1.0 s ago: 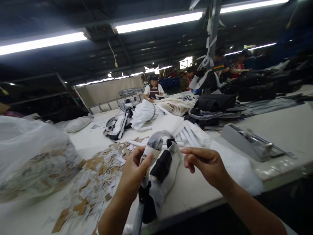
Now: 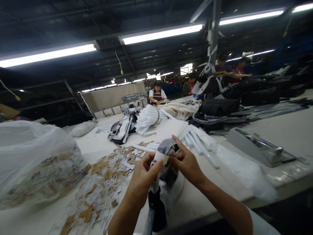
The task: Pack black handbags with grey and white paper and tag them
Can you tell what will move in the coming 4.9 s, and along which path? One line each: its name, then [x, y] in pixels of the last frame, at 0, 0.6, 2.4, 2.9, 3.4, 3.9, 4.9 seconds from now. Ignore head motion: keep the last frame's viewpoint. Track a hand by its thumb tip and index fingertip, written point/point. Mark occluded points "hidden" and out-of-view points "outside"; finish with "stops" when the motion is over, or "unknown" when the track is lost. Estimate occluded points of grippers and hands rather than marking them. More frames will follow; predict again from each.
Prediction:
black handbag wrapped in paper with buckle strap: [164, 186] [167, 186] [168, 177] stops
brown and white hang tag with string: hidden hidden hidden hidden [105, 165] [114, 163] [118, 160]
left hand: [163, 159]/[163, 156] [170, 163]/[167, 160] [119, 177]/[117, 173] [116, 169]/[114, 168] [109, 148]/[109, 150] [114, 138]/[113, 141] [115, 155]/[117, 148]

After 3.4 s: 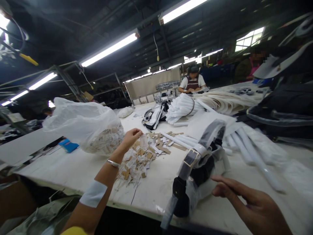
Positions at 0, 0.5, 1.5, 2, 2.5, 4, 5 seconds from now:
brown and white hang tag with string: [138, 144] [146, 144] [148, 143] [152, 141] [154, 158] hidden [156, 154]
brown cardboard hang tag: hidden hidden hidden hidden hidden [150, 139] [153, 192]
left hand: [143, 131]/[142, 132] [147, 123]/[146, 125] [147, 138]/[148, 133] [144, 138]/[145, 133] [148, 132]/[150, 128] [142, 135]/[141, 135] [155, 131]/[163, 132]
right hand: [217, 188]/[212, 178] [159, 136]/[155, 125] [160, 126]/[161, 129] [164, 121]/[166, 126] [156, 128]/[159, 133] [164, 135]/[165, 136] [173, 123]/[171, 122]

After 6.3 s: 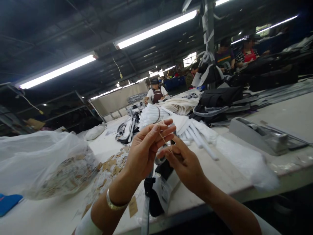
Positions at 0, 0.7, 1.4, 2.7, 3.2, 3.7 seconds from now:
black handbag wrapped in paper with buckle strap: [161, 183] [161, 183] [161, 183] [161, 183] [161, 183] [161, 169]
brown and white hang tag with string: [160, 157] [182, 191] [158, 186] [143, 182] [131, 193] [168, 209]
left hand: [159, 127]/[166, 128] [143, 164]/[145, 162] [135, 173]/[137, 178] [144, 180]/[144, 170] [125, 197]/[120, 189] [176, 234]/[183, 230]
right hand: [165, 154]/[163, 137] [165, 170]/[164, 173] [165, 182]/[161, 175] [147, 178]/[138, 153] [149, 180]/[145, 168] [150, 178]/[145, 173]

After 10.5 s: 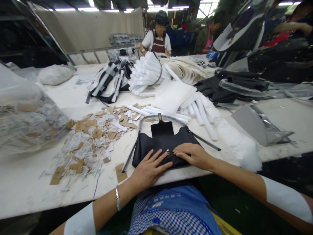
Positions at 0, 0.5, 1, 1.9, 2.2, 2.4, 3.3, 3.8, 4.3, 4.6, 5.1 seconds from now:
thin white wrapping sheet: [174, 97] [174, 97] [172, 97] [167, 122] [176, 134] [169, 135] [168, 146] stops
left hand: [163, 172]/[173, 164] [161, 170]/[173, 164] [163, 165]/[173, 162] [161, 169]/[172, 162] [162, 169]/[172, 162] [162, 170]/[172, 163] [161, 172]/[169, 164] [156, 182]/[165, 170] [166, 164]/[169, 150] [164, 167]/[169, 157] [164, 168]/[169, 157]
right hand: [177, 156]/[172, 155] [166, 148]/[170, 153] [181, 102]/[174, 100] [170, 131]/[172, 131] [177, 148]/[169, 143] [173, 151]/[165, 146] [170, 167]/[160, 162] [169, 169]/[160, 161] [175, 155]/[167, 151] [175, 155]/[167, 152] [175, 156]/[168, 155]

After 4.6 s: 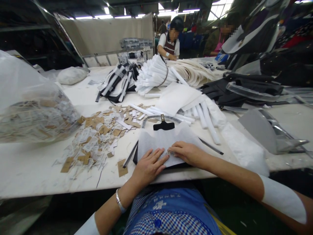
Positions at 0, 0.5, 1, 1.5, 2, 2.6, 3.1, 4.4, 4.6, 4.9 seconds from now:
left hand: [164, 166]/[169, 156] [164, 166]/[169, 157] [165, 167]/[169, 157] [165, 166]/[170, 157] [169, 159]/[168, 156] [166, 159]/[168, 148] [161, 155]/[164, 146] [161, 137]/[159, 133] [161, 137]/[161, 133] [166, 141]/[167, 138]
right hand: [174, 155]/[167, 151] [175, 156]/[168, 155] [176, 157]/[167, 153] [176, 158]/[170, 155] [171, 155]/[169, 150] [172, 155]/[166, 150] [173, 154]/[168, 141] [173, 136]/[170, 132] stops

